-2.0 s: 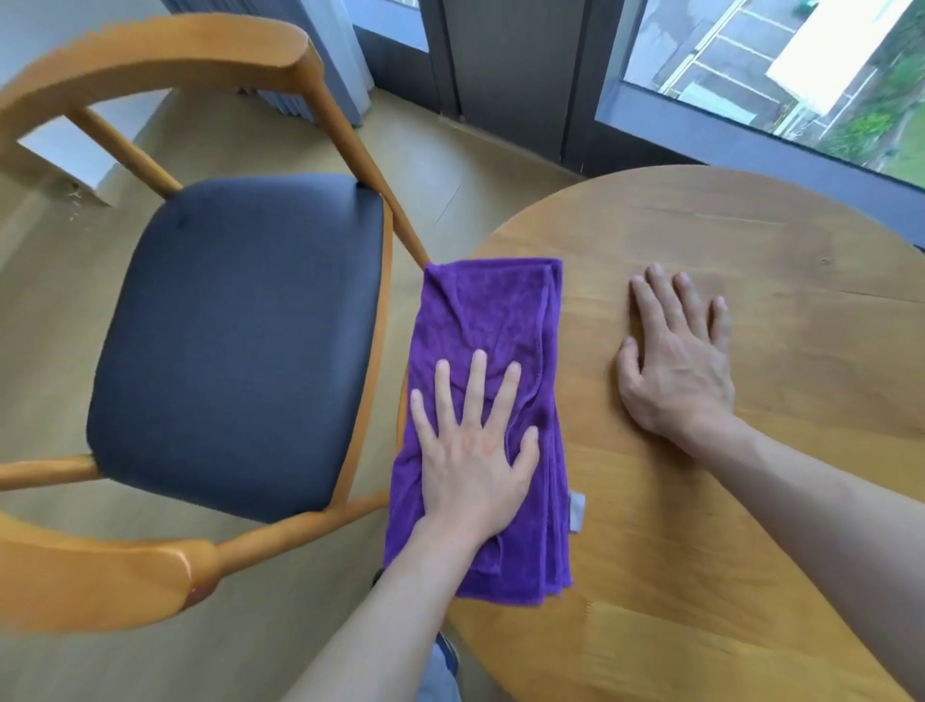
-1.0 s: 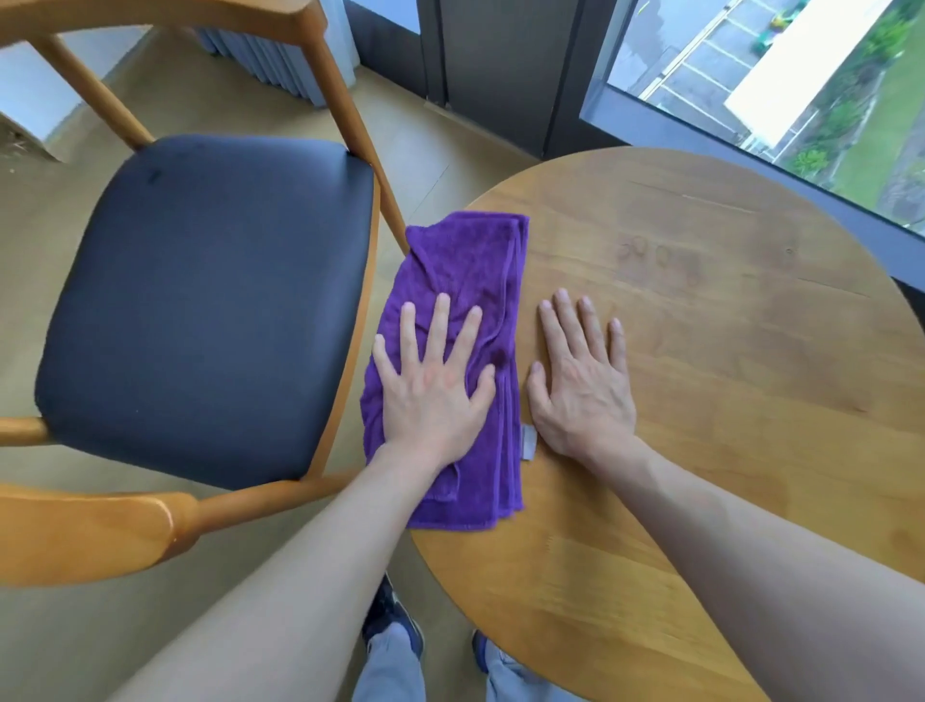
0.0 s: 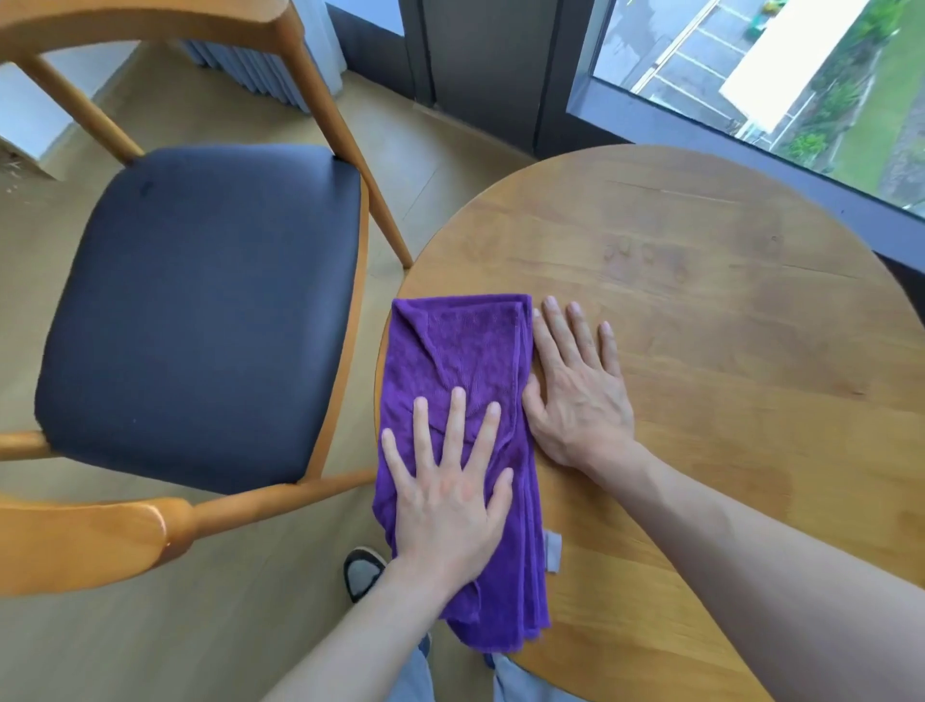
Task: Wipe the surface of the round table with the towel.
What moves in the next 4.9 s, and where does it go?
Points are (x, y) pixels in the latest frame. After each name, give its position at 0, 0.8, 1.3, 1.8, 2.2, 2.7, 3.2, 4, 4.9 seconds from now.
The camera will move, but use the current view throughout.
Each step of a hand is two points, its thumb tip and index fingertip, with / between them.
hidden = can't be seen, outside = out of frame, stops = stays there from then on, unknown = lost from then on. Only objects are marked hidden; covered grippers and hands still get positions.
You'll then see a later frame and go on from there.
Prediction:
purple towel: (462, 463) (488, 484) (503, 491) (531, 509) (610, 560) (681, 593) (725, 614) (655, 511) (759, 455)
left hand: (502, 472)/(484, 406) (501, 504)/(505, 442) (425, 495)/(446, 372) (460, 510)/(456, 380) (481, 541)/(518, 408) (503, 632)/(574, 458) (504, 631)/(574, 455) (519, 588)/(583, 454) (512, 494)/(575, 350)
right hand: (529, 371)/(541, 309) (543, 374)/(548, 312) (442, 510)/(464, 438) (457, 509)/(482, 451) (537, 523)/(585, 475) (630, 547)/(692, 512) (674, 575)/(747, 537) (602, 485)/(648, 421) (727, 454)/(729, 375)

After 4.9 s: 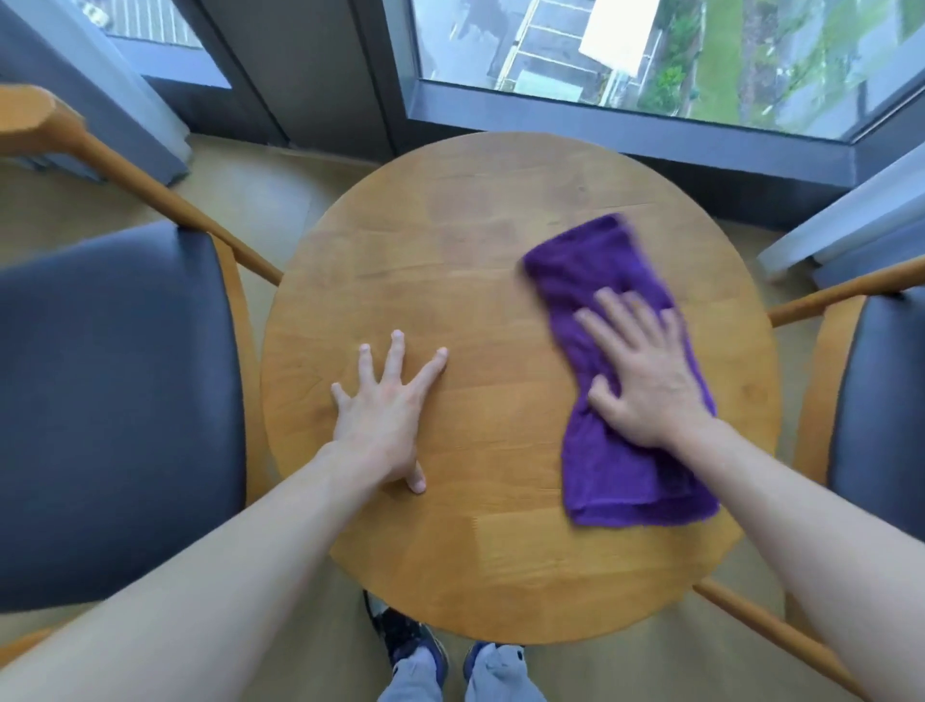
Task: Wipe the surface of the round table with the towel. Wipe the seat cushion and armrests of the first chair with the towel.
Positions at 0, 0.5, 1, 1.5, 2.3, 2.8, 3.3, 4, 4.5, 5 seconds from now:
purple towel: (624, 376) (493, 390) (637, 370) (553, 274) (436, 286) (409, 368) (428, 498) (393, 597) outside hidden
left hand: (426, 487)/(441, 339) (427, 488)/(434, 349) (516, 421)/(520, 284) (507, 427)/(497, 287) (383, 430)/(346, 294) (358, 436)/(292, 363) (315, 444)/(257, 421) (330, 543)/(321, 522) outside unknown
right hand: (600, 384)/(583, 316) (480, 406)/(448, 333) (634, 405)/(580, 333) (508, 280)/(504, 210) (396, 299)/(365, 237) (369, 398)/(328, 329) (395, 545)/(334, 483) (351, 512)/(327, 495) outside unknown

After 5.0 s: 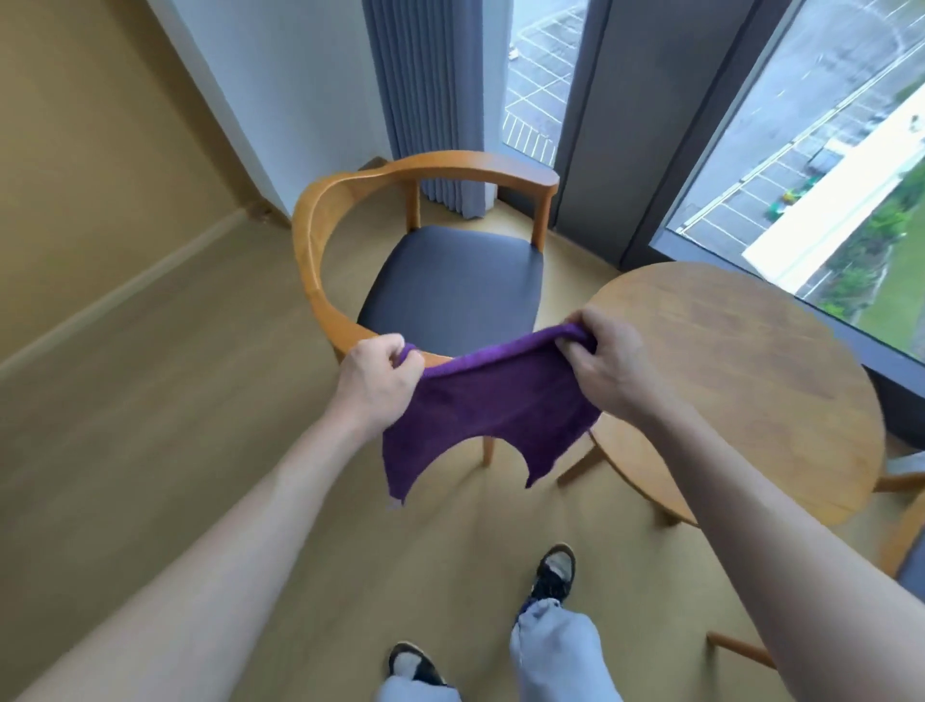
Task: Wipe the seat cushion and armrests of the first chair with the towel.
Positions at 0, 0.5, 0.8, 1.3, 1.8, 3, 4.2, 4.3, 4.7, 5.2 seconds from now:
purple towel: (488, 402) (455, 341) (450, 368) (434, 371) (429, 364) (349, 314) (473, 281) (475, 284) (480, 288) (454, 282)
left hand: (413, 355)/(389, 376) (396, 329)/(398, 317) (417, 340)/(415, 322) (423, 358)/(405, 358) (439, 331)/(421, 344) (333, 281)/(325, 285) (447, 290)/(453, 267) (450, 293)/(452, 259) (403, 307)/(417, 254) (404, 306)/(416, 259)
right hand: (563, 339)/(560, 341) (505, 308)/(511, 314) (494, 323)/(507, 309) (449, 372)/(468, 375) (445, 337)/(453, 354) (337, 297)/(339, 310) (471, 290)/(491, 271) (466, 290)/(488, 268) (451, 274)/(476, 259) (439, 283)/(448, 267)

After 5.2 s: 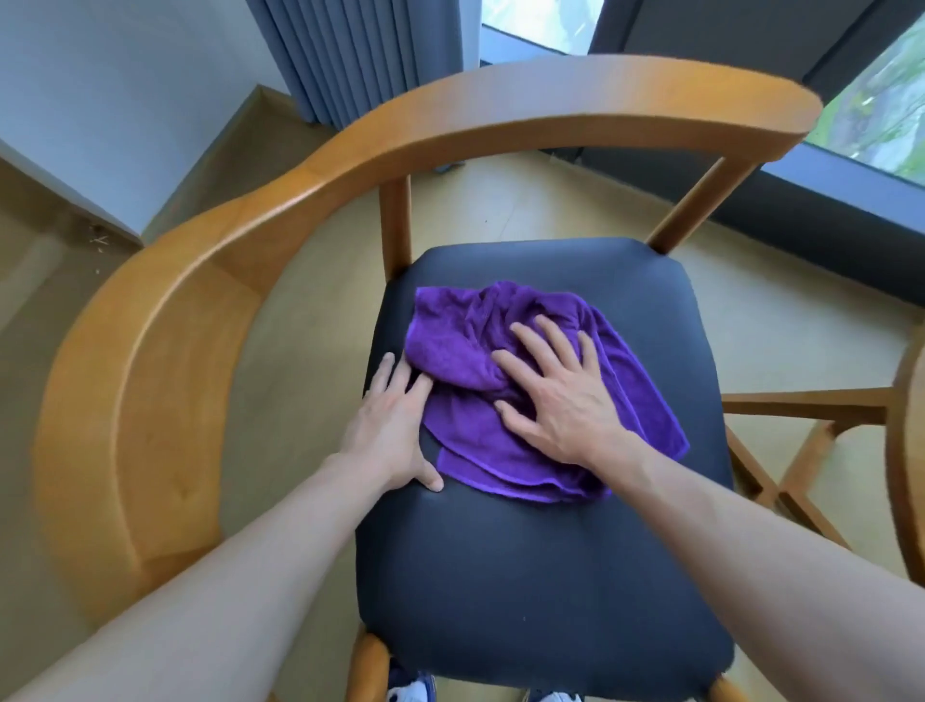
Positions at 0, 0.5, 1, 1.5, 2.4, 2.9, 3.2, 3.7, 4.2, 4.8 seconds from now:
purple towel: (532, 391) (493, 324) (507, 318) (636, 317) (447, 347) (466, 560) (472, 545) (494, 585) (484, 459) (634, 622)
left hand: (449, 487)/(435, 356) (448, 482)/(433, 361) (447, 482)/(441, 342) (446, 483)/(439, 344) (390, 458)/(384, 411) (371, 504)/(416, 432) (371, 505)/(423, 445) (395, 538)/(423, 454) (394, 509)/(420, 401) (507, 608)/(531, 518)
right hand: (501, 402)/(503, 351) (406, 315)/(431, 271) (507, 301)/(504, 272) (655, 308)/(659, 291) (397, 362)/(393, 341) (434, 638)/(414, 622) (431, 588)/(425, 554) (513, 683)/(494, 667) (465, 438)/(461, 406) (624, 695)/(617, 693)

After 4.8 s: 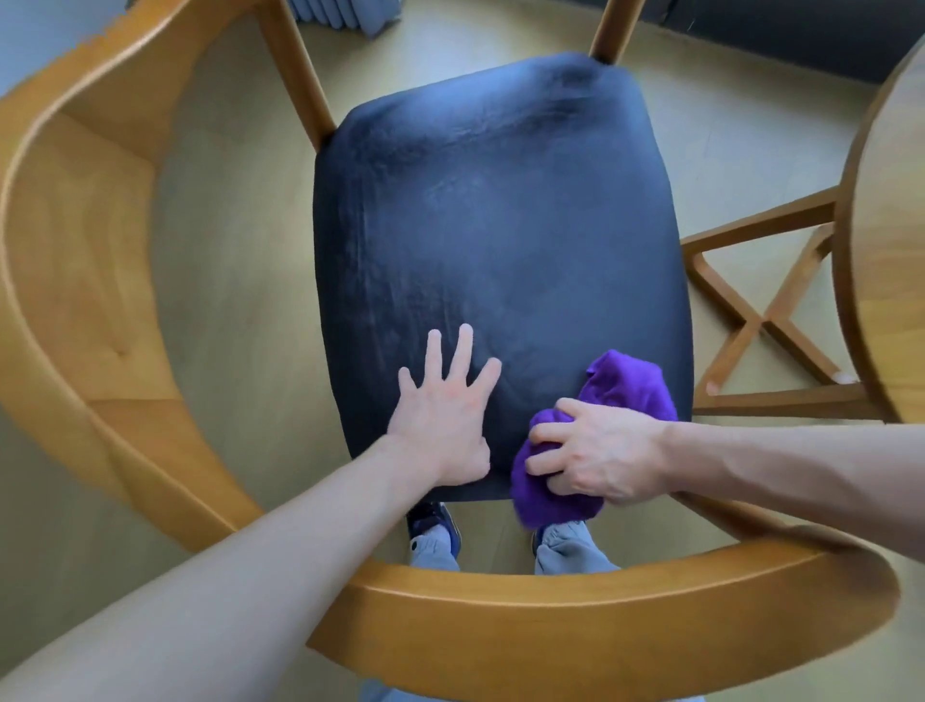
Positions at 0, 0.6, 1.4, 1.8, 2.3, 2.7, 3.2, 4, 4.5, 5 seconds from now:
purple towel: (593, 431) (663, 410) (670, 422) (626, 237) (643, 378) (644, 332) (613, 249) (541, 283) (517, 274) (523, 393)
left hand: (476, 437)/(491, 360) (457, 410)/(477, 356) (484, 424)/(469, 356) (584, 384)/(554, 272) (581, 381)/(548, 273) (549, 382)/(516, 264) (485, 407)/(428, 297) (475, 404)/(431, 306) (454, 395)/(418, 298) (475, 417)/(442, 316)
right hand: (585, 487)/(580, 487) (655, 452)/(647, 452) (701, 416)/(694, 411) (649, 231)/(638, 202) (659, 353)/(656, 339) (598, 371)/(598, 340) (594, 211)/(597, 191) (476, 325)/(469, 299) (504, 229)/(499, 194) (479, 419)/(468, 395)

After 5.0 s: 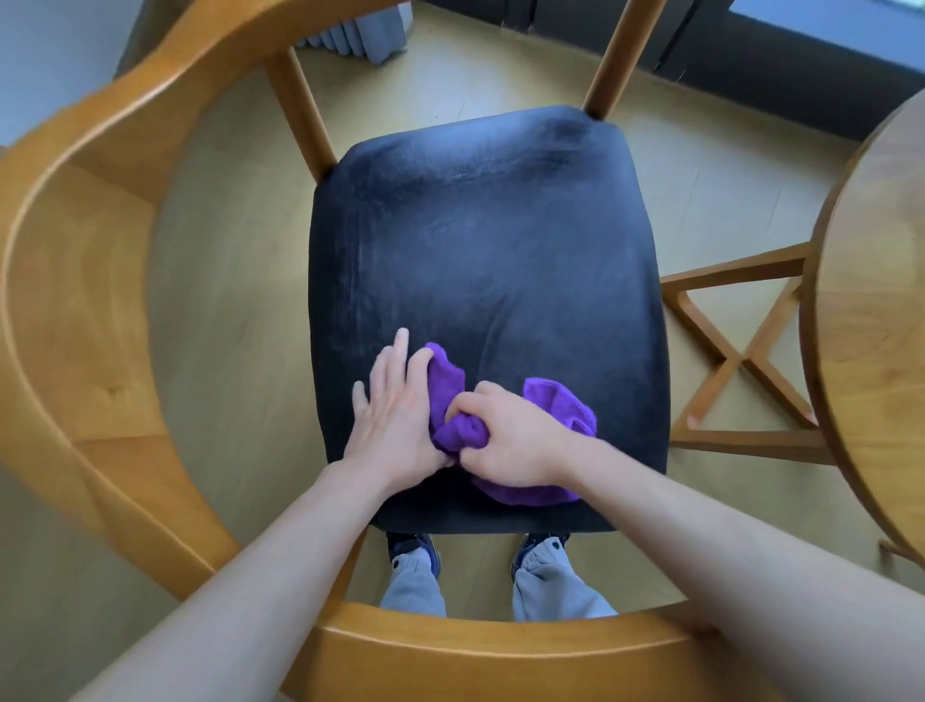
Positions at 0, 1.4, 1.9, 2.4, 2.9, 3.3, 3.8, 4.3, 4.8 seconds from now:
purple towel: (506, 431) (539, 443) (555, 343) (592, 469) (617, 302) (608, 213) (606, 243) (586, 142) (494, 156)
left hand: (458, 452)/(430, 352) (509, 436)/(496, 406) (506, 328)/(506, 319) (565, 455)/(557, 454) (545, 380)/(536, 223) (544, 381)/(530, 224) (543, 376)/(532, 230) (450, 321)/(440, 181) (453, 325)/(439, 186)
right hand: (462, 456)/(452, 431) (529, 455)/(521, 414) (550, 338)/(544, 300) (605, 444)/(593, 419) (589, 314)/(633, 257) (603, 199)/(631, 168) (599, 249)/(619, 221) (583, 120)/(615, 120) (470, 150)/(477, 121)

